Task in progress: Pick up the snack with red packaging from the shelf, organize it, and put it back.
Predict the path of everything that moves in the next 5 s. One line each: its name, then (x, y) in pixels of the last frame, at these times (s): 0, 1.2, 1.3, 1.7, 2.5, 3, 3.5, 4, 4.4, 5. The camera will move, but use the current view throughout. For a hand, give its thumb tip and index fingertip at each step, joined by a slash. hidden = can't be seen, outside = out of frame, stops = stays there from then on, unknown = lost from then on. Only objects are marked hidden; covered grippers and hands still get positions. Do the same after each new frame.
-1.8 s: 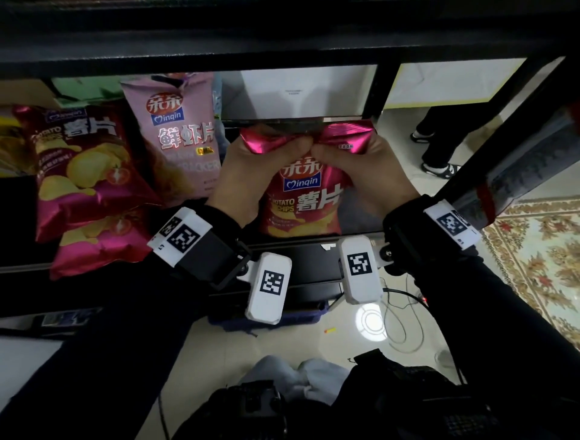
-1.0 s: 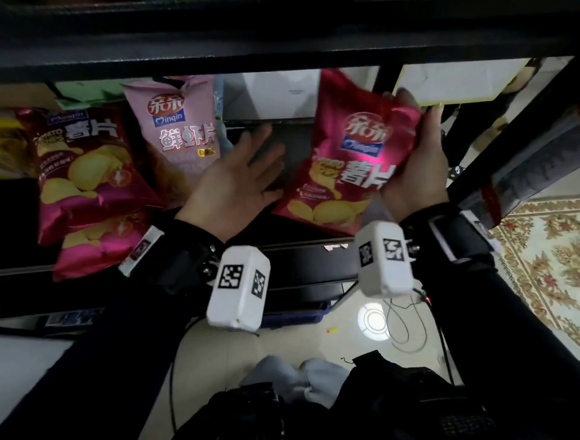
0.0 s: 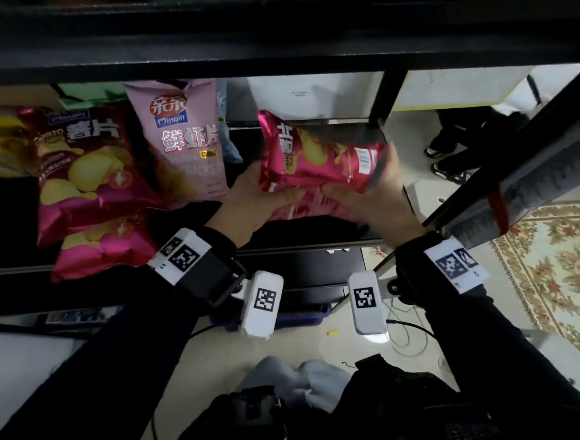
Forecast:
red potato chip bag: (319, 165) (306, 176) (309, 180) (306, 179) (309, 165) (317, 178) (286, 137) (293, 171) (311, 167) (309, 172)
left hand: (303, 191)/(290, 168) (272, 118)/(278, 120) (284, 125)/(290, 115) (297, 146)/(300, 147) (301, 195)/(300, 187) (298, 225)/(307, 211) (329, 181)/(283, 150) (306, 190)/(313, 183) (309, 201)/(303, 165) (309, 171)/(313, 169)
right hand: (322, 186)/(374, 140) (334, 122)/(324, 112) (335, 119)/(326, 113) (312, 162)/(307, 158) (311, 197)/(311, 186) (335, 232)/(325, 196) (312, 216)/(315, 148) (313, 202)/(307, 184) (315, 205)/(317, 168) (314, 185)/(312, 174)

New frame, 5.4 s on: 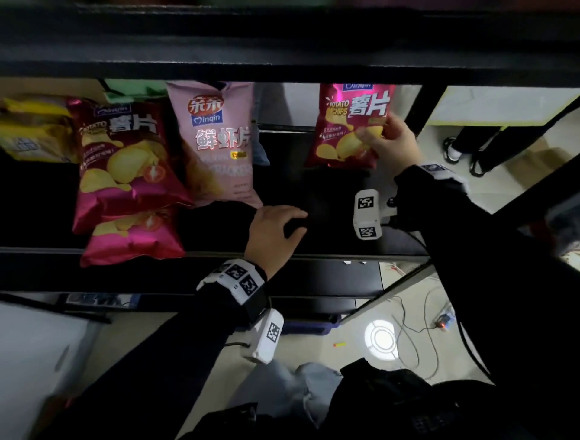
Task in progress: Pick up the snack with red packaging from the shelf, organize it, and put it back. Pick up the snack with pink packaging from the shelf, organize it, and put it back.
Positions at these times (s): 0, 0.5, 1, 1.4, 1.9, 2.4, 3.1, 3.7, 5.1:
red potato chip bag: (124, 161) (124, 161) (124, 161) (124, 161) (99, 150) (331, 155) (360, 137) (288, 135) (288, 135)
red potato chip bag: (131, 234) (131, 234) (131, 234) (131, 234) (131, 234) (131, 234) (131, 234) (139, 214) (372, 168)
left hand: (303, 225)/(304, 212) (303, 224)/(305, 216) (303, 225)/(305, 218) (144, 156)/(151, 136) (77, 145)/(82, 155) (324, 186)/(319, 162) (344, 171)/(316, 141) (142, 199)/(131, 214) (348, 191)/(320, 157)
right hand: (355, 134)/(365, 120) (350, 133)/(372, 110) (341, 127)/(367, 113) (338, 189)/(347, 180) (332, 207)/(335, 195) (381, 224)/(385, 212) (384, 225)/(390, 211) (352, 225)/(358, 212) (375, 241)/(382, 226)

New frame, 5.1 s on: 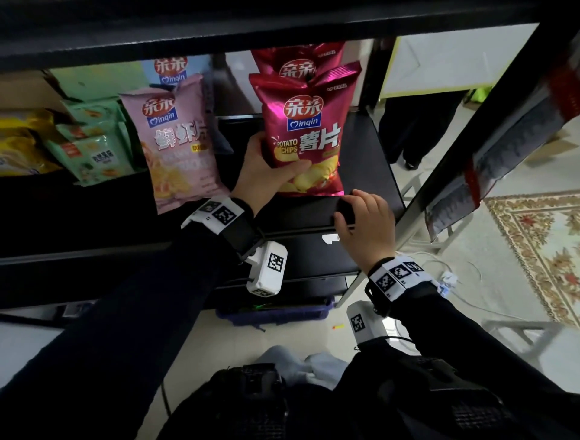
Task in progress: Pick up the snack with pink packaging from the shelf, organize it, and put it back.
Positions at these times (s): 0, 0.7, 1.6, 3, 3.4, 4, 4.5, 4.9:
red potato chip bag: (306, 136) (310, 137) (271, 131) stops
pink prawn cracker bag: (175, 145) (175, 145) (182, 145) (152, 163) (152, 158) (146, 159) (145, 154) (149, 152)
left hand: (303, 167)/(274, 138) (294, 169)/(264, 147) (176, 193)/(168, 160) (133, 137)/(138, 121) (94, 105)/(133, 112) (133, 140)/(148, 141) (142, 168)/(156, 155) (160, 198)/(146, 165)
right hand: (338, 212)/(344, 198) (344, 215)/(345, 205) (183, 188)/(202, 163) (140, 118)/(145, 108) (156, 97)/(141, 103) (139, 148)/(141, 147) (142, 155)/(144, 142) (146, 171)/(152, 151)

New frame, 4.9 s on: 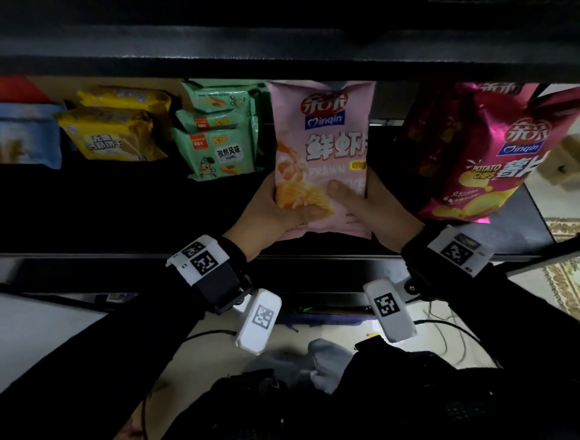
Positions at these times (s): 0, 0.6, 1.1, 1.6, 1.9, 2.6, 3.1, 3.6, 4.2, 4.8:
pink prawn cracker bag: (322, 161) (322, 185) (315, 190) (317, 220) (317, 224) (332, 202) (336, 162) (330, 166) (341, 179) (317, 184)
left hand: (318, 210)/(307, 173) (295, 181)/(300, 137) (308, 164)/(310, 152) (285, 152)/(304, 159) (313, 188)/(314, 181) (323, 232)/(322, 202) (315, 232)/(311, 203) (304, 243)/(281, 167) (315, 214)/(319, 151) (289, 137)/(294, 140)
right hand: (324, 183)/(323, 159) (338, 175)/(326, 180) (325, 197)/(318, 178) (324, 204)/(321, 181) (329, 199)/(321, 184) (337, 186)/(336, 177) (335, 202)/(334, 176) (339, 206)/(329, 176) (373, 159)/(342, 150) (335, 183)/(334, 159)

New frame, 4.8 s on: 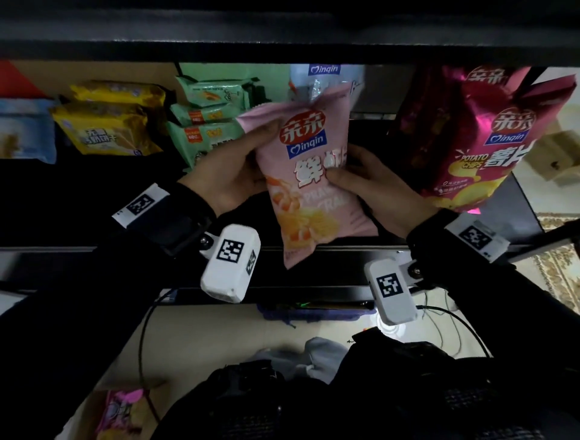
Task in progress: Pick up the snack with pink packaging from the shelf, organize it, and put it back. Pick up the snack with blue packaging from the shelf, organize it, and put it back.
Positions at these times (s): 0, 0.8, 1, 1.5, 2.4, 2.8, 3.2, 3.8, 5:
pink prawn cracker bag: (310, 175) (291, 143) (281, 160) (296, 168) (341, 175) (302, 156) (317, 161) (166, 163) (128, 183)
blue prawn cracker bag: (324, 82) (324, 82) (324, 82) (324, 82) (324, 82) (324, 82) (324, 82) (324, 82) (326, 120)
left hand: (281, 128)/(286, 132) (287, 118)/(306, 131) (254, 116)/(302, 135) (254, 158)/(303, 173) (314, 184)/(329, 153) (298, 144)/(304, 142) (315, 174)/(308, 155) (184, 178)/(161, 177) (322, 134)/(312, 131)
right hand: (327, 173)/(326, 151) (312, 181)/(319, 121) (328, 170)/(329, 126) (343, 173)/(325, 157) (355, 180)/(340, 184) (308, 202)/(319, 148) (326, 188)/(310, 172) (319, 202)/(319, 190) (350, 219)/(345, 203)

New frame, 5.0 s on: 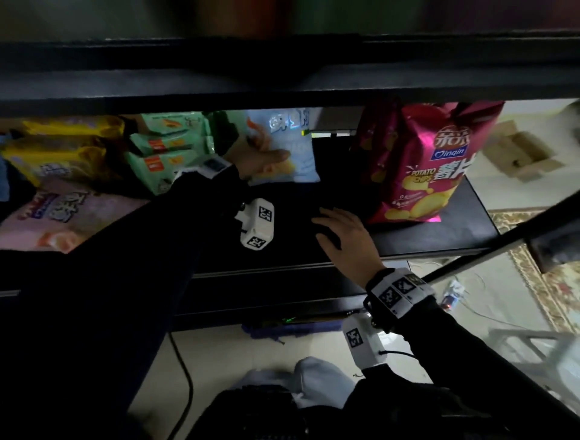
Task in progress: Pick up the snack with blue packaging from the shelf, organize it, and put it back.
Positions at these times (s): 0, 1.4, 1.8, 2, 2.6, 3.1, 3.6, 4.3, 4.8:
blue prawn cracker bag: (283, 143) (259, 183) (258, 182) (259, 187) (272, 183) (265, 185) (264, 182) (269, 167) (267, 188)
left hand: (284, 155)/(276, 151) (256, 167)/(245, 141) (243, 151)/(242, 149) (225, 143)/(247, 146) (278, 232)/(265, 192) (268, 223)/(251, 192) (255, 239)/(244, 188) (260, 187)/(268, 168) (270, 193)/(261, 174)
right hand: (318, 236)/(313, 220) (281, 179)/(288, 143) (294, 144)/(286, 131) (300, 138)/(283, 138) (280, 203)/(282, 173) (283, 213)/(288, 189) (300, 230)/(298, 193) (299, 180)/(322, 150) (289, 228)/(296, 195)

